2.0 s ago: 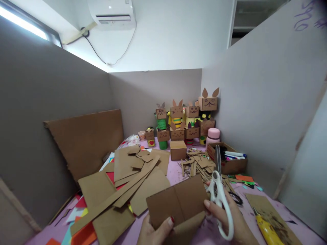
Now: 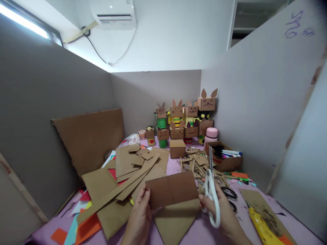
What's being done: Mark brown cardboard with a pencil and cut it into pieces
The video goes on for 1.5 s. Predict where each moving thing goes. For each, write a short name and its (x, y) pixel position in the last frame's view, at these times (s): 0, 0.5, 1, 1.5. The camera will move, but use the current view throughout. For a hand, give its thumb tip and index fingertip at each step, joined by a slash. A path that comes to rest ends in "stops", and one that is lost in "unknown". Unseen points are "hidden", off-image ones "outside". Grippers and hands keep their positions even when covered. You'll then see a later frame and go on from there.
pencil-marked brown cardboard piece: (172, 190) (176, 190) (178, 192) (176, 196)
left hand: (151, 189)/(147, 180) (161, 201)/(156, 203) (165, 201)/(162, 198) (162, 197)/(156, 188)
right hand: (196, 193)/(202, 180) (202, 189)/(207, 180) (201, 191)/(205, 181) (197, 195)/(199, 183)

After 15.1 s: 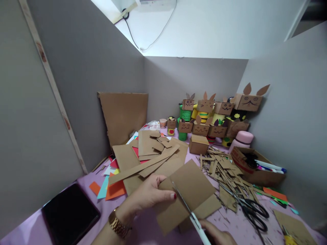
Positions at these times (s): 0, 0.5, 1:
pencil-marked brown cardboard piece: (183, 195) (180, 191) (189, 182)
left hand: (178, 197)/(179, 192) (176, 189)/(176, 184) (186, 185)/(185, 175)

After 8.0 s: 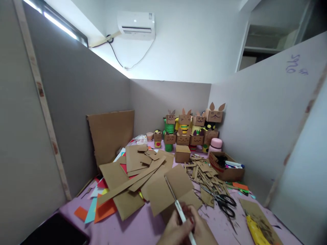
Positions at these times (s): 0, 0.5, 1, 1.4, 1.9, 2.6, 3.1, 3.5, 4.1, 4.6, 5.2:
white-handled scissors: (178, 206) (181, 203) (185, 195) (187, 200) (195, 200) (207, 194) (211, 194) (214, 193) (206, 196) (214, 195) (222, 197)
pencil-marked brown cardboard piece: (169, 189) (176, 188) (178, 180) (170, 181) (163, 180) (182, 162) (184, 167) (186, 166) (160, 179) (164, 179) (164, 179)
small square cardboard piece: hidden hidden hidden hidden (183, 169) (183, 169) (184, 170) (185, 169) (162, 181) (163, 184) hidden
plain brown cardboard rectangle: (185, 203) (185, 203) (185, 203) (185, 203) (185, 203) (185, 203) (185, 203) (185, 203) (185, 203) (189, 203) (193, 209)
left hand: (187, 216)/(185, 204) (192, 205)/(190, 208) (195, 198)/(194, 206) (177, 187)/(178, 189) (165, 186)/(162, 189) (178, 162)/(177, 161) (180, 164)/(178, 161) (179, 163)/(178, 163) (152, 173)/(151, 171) (183, 219)/(181, 191) (175, 183)/(175, 179)
right hand: (176, 228)/(179, 215) (186, 225)/(182, 219) (192, 215)/(181, 210) (194, 212)/(187, 227) (201, 208)/(192, 219) (213, 201)/(202, 210) unknown

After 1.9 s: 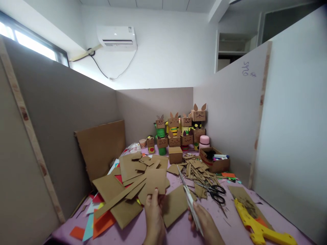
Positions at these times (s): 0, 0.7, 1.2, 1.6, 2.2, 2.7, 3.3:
white-handled scissors: (188, 195) (199, 188) (202, 187) (205, 186) (198, 190) (204, 188) (211, 188)
pencil-marked brown cardboard piece: (156, 182) (174, 163) (178, 167) (178, 166) (155, 182) (158, 182) (158, 182)
small square cardboard piece: (175, 169) (175, 169) (179, 171) (178, 169) (158, 185) (159, 187) hidden
plain brown cardboard rectangle: (176, 204) (176, 204) (176, 204) (176, 204) (176, 204) (183, 199) (185, 202)
left hand: (160, 188)/(158, 192) (172, 163)/(171, 163) (174, 165)/(172, 163) (172, 165)/(172, 164) (147, 178)/(146, 177) (181, 215)/(176, 190) (168, 183)/(170, 180)
right hand: (193, 201)/(188, 214) (204, 193)/(197, 204) unknown

